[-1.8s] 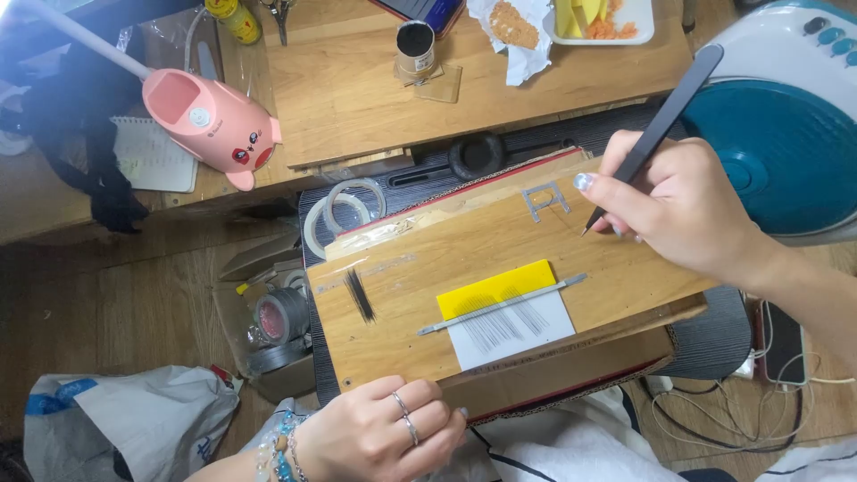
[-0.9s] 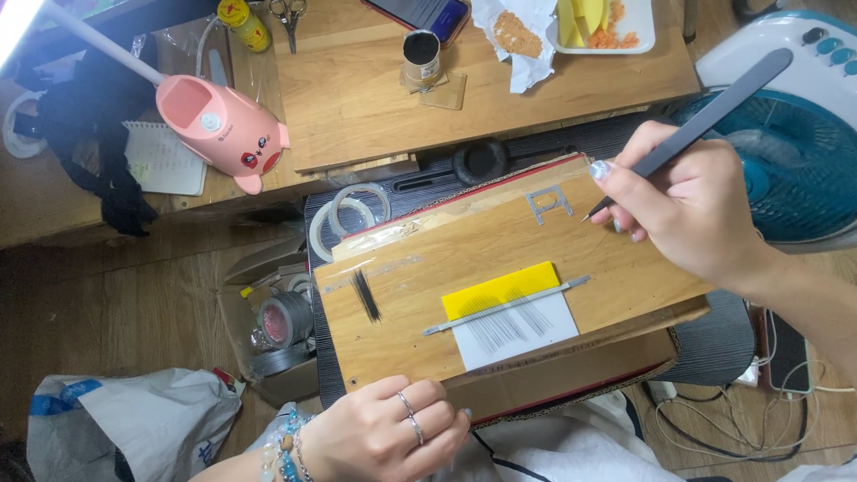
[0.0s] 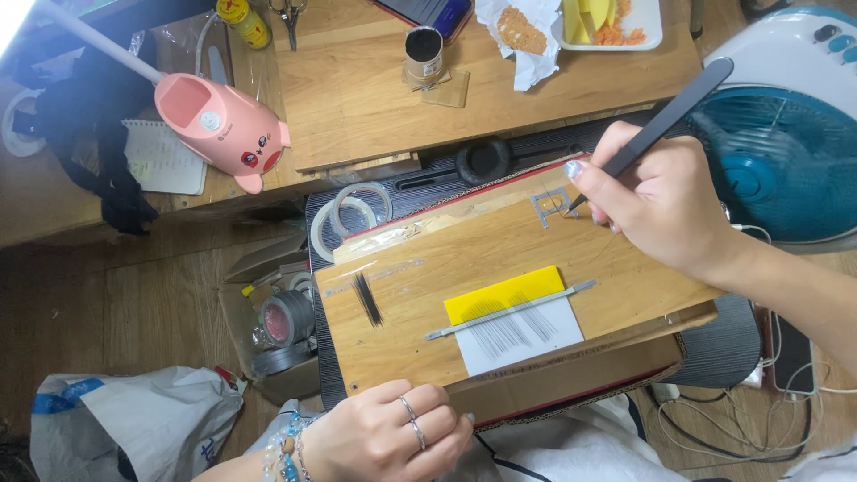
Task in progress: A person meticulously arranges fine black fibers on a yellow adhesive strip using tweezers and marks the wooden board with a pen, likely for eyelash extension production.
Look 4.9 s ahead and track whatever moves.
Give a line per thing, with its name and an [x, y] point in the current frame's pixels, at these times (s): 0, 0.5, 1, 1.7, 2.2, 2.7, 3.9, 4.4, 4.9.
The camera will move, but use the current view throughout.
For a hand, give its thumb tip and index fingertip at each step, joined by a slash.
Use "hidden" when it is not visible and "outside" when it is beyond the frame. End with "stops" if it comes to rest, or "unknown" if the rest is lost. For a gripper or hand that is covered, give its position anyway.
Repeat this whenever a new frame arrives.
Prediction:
black tweezers: [649, 135] [742, 266] [736, 355] [689, 275] [689, 308] [681, 307] stops
left hand: [471, 430]/[455, 434] [469, 430]/[457, 430] [464, 431]/[459, 428] [459, 416]/[461, 418] [451, 410]/[464, 414] [448, 415]/[465, 416] [455, 403]/[461, 411] stops
right hand: [577, 165]/[590, 193] [632, 290]/[642, 300] [638, 359]/[643, 351] [594, 284]/[606, 313] [600, 310]/[598, 312] [598, 306]/[601, 313] [598, 310]/[593, 309] stops

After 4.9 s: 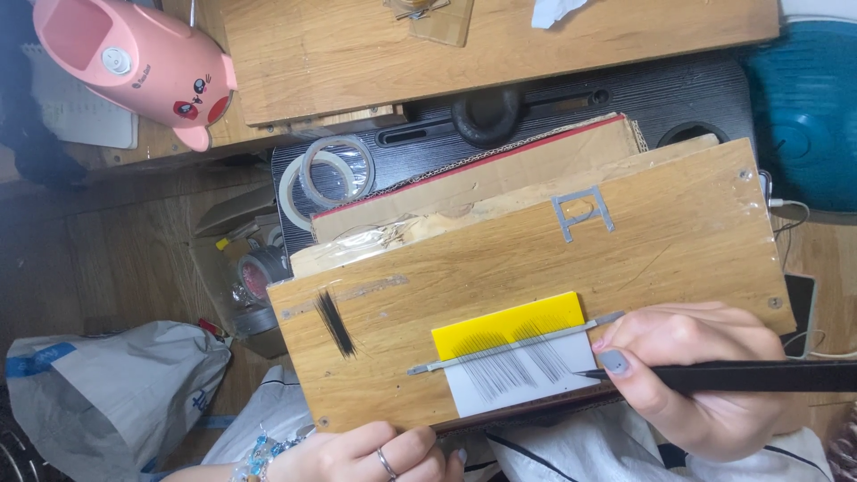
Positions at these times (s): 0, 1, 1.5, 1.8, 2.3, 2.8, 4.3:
black tweezers: [737, 376] [719, 382] [719, 382] [720, 383] [718, 380] [713, 380] [699, 376]
left hand: [438, 444]/[445, 451] [441, 444]/[443, 454] [438, 445]/[446, 451] [439, 445]/[446, 455] [441, 446]/[438, 457] [438, 445]/[441, 450] [450, 472]/[456, 468]
right hand: [619, 356]/[614, 355] [604, 362]/[600, 361] [603, 362]/[600, 349] [602, 356]/[600, 364] [603, 359]/[600, 357] [599, 362]/[602, 337] [586, 356]/[591, 332]

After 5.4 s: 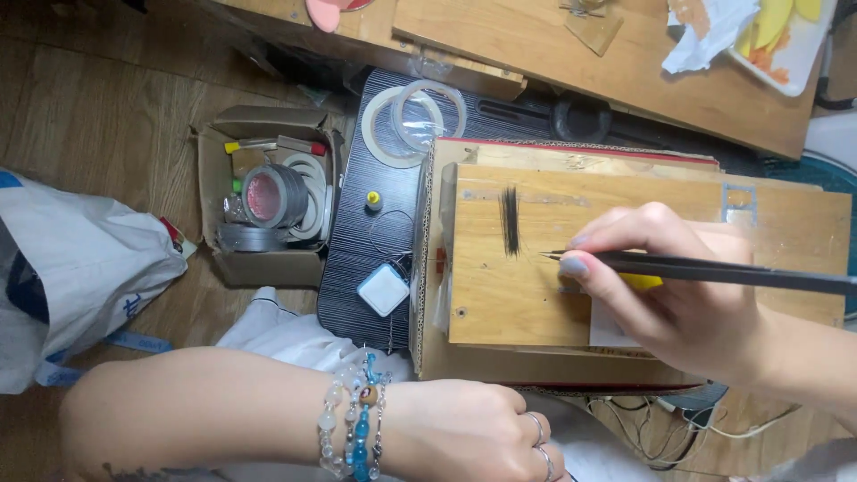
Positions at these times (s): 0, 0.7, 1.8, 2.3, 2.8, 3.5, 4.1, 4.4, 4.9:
black tweezers: [710, 272] [670, 284] outside outside outside outside outside stops
left hand: [532, 472]/[538, 465] [527, 475]/[514, 469] [556, 462]/[530, 453] [561, 461]/[532, 453] [573, 458]/[592, 454] [597, 391]/[617, 367] [562, 375]/[602, 380] [576, 380]/[612, 377] [669, 385]/[620, 366]
right hand: [577, 263]/[586, 251] [549, 257]/[567, 242] [831, 198]/[835, 229] [818, 202]/[819, 235] [802, 304]/[794, 317] [777, 326]/[767, 331] [774, 316]/[762, 327] [772, 325]/[758, 332] [767, 322]/[751, 328]

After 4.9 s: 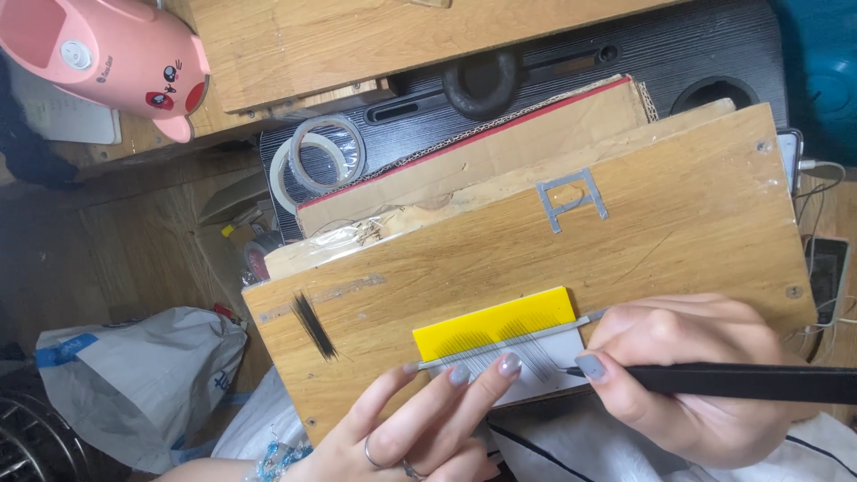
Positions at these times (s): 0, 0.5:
left hand: [511, 461]/[466, 440] [495, 440]/[472, 438]

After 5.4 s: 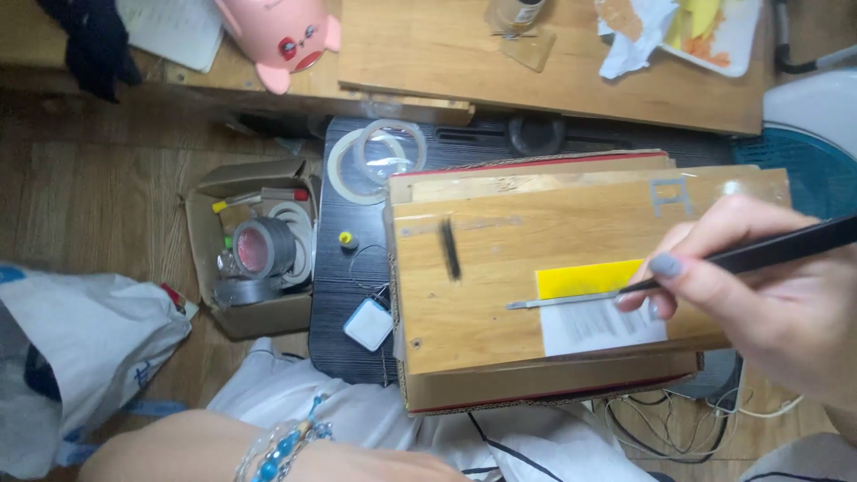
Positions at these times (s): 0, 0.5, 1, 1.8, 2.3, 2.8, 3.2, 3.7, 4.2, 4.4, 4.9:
black tweezers: [763, 253] outside outside [793, 333] [783, 331] stops
right hand: [668, 262]/[668, 277] [745, 195]/[749, 227] [759, 250]/[760, 278] [709, 313]/[706, 322] [707, 314]/[712, 328] [710, 313]/[717, 325] [705, 312]/[715, 325] [700, 314]/[714, 327] [698, 313]/[711, 325] [698, 316]/[709, 327] [697, 312]/[700, 326]

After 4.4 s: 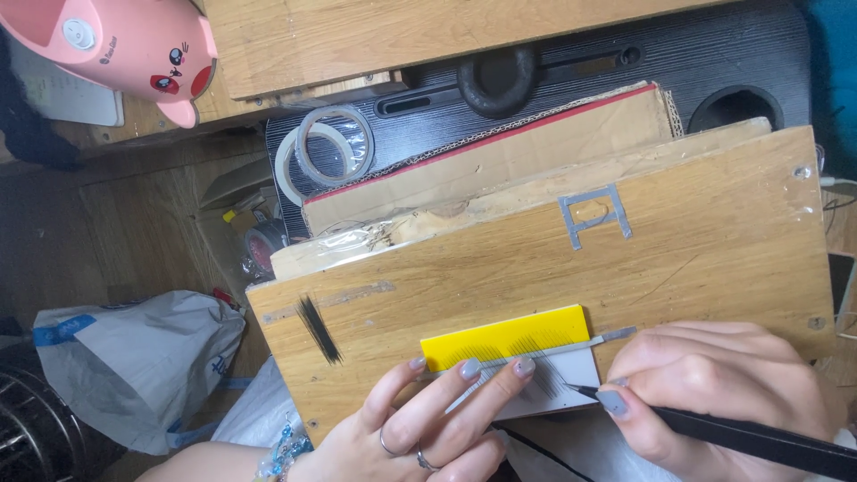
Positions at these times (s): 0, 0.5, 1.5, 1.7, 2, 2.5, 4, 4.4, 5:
black tweezers: [728, 432] [732, 433] [743, 422] [759, 412] [775, 394] [761, 348] outside [409, 437] outside
left hand: [494, 432]/[483, 433] [503, 437]/[479, 436] [491, 436]/[479, 436] [496, 481]/[507, 434] outside outside outside outside outside
right hand: [612, 393]/[635, 401] [609, 390]/[622, 400] [629, 383]/[633, 393] [653, 378]/[654, 382] [647, 352]/[658, 361] [657, 311]/[677, 332] [285, 410]/[306, 409] [329, 382]/[351, 385] [684, 251]/[694, 277]

